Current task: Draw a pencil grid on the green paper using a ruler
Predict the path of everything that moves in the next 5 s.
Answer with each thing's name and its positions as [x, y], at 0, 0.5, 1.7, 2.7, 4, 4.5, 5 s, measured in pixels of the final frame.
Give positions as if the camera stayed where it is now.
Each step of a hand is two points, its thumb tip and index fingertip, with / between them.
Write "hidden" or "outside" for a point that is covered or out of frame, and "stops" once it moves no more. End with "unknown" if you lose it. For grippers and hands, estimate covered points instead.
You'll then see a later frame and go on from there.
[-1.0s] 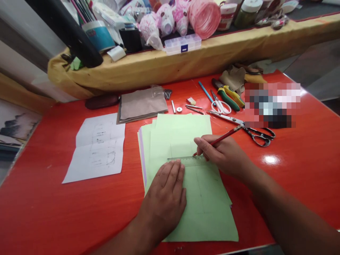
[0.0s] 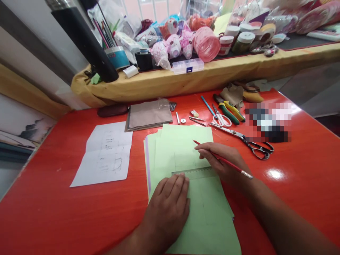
red pencil with eraser: [221, 159] [216, 161] [215, 157] [215, 157] [213, 159] stops
clear plastic ruler: [202, 172] [202, 175] [199, 167] [197, 157] stops
left hand: [186, 195]/[190, 179] [187, 195]/[190, 182] [186, 187]/[186, 170] [186, 180]/[186, 163] stops

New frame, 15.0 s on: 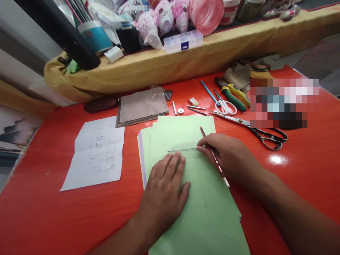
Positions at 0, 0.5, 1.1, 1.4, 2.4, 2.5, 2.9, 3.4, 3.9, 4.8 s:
red pencil with eraser: [214, 157] [214, 157] [214, 157] [214, 157] [221, 150] [223, 148] [210, 140] [198, 142] [196, 143] [196, 144]
right hand: [199, 146]/[200, 149] [199, 146]/[200, 150] [199, 146]/[200, 149] [199, 146]/[200, 149] [201, 140]/[201, 144] [201, 138]/[197, 141] [186, 136]/[185, 155] [178, 139]/[178, 151] [178, 140]/[183, 155] [177, 142]/[181, 154]

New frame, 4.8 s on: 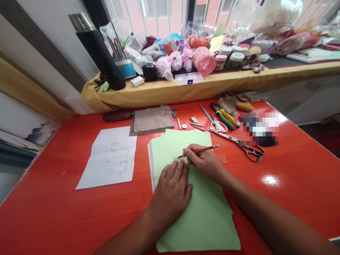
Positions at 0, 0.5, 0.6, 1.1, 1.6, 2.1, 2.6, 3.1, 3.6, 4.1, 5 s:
red pencil with eraser: [198, 152] [197, 153] [197, 153] [201, 153] [211, 152] [219, 152] [220, 152] [233, 148] [233, 152] stops
clear plastic ruler: [200, 160] [200, 161] [200, 160] [200, 161] [200, 161] [200, 161] [201, 161] [202, 163] [206, 179] [206, 179] [206, 182]
left hand: [189, 183]/[188, 163] [189, 182]/[189, 164] [189, 182]/[189, 164] [189, 182]/[189, 164] [188, 181]/[188, 164] [189, 181]/[189, 164] [189, 181]/[189, 164] [189, 181]/[190, 166] [192, 182]/[195, 180] stops
right hand: [184, 149]/[186, 159] [183, 151]/[185, 160] [183, 151]/[185, 160] [187, 150]/[189, 160] [196, 148]/[197, 159] [203, 148]/[203, 158] [205, 147]/[205, 158] [222, 140]/[216, 148] [221, 144]/[215, 152] [219, 143]/[213, 150] [220, 143]/[211, 149]

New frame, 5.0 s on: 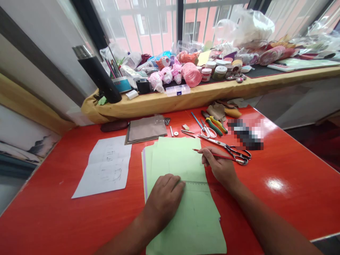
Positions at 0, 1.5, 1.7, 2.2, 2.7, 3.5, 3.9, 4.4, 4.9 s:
red pencil with eraser: [216, 156] [177, 198] [176, 172] [201, 171] [210, 156] [207, 159] [209, 160] [205, 159] [209, 160]
left hand: [180, 187]/[185, 185] [175, 229]/[178, 224] [154, 192]/[156, 190] [173, 179]/[174, 177] [184, 193]/[189, 179] stops
right hand: [204, 149]/[198, 154] [174, 182]/[180, 184] [189, 165]/[187, 153] [189, 165]/[185, 177] [202, 149]/[198, 160] [195, 153]/[194, 164] stops

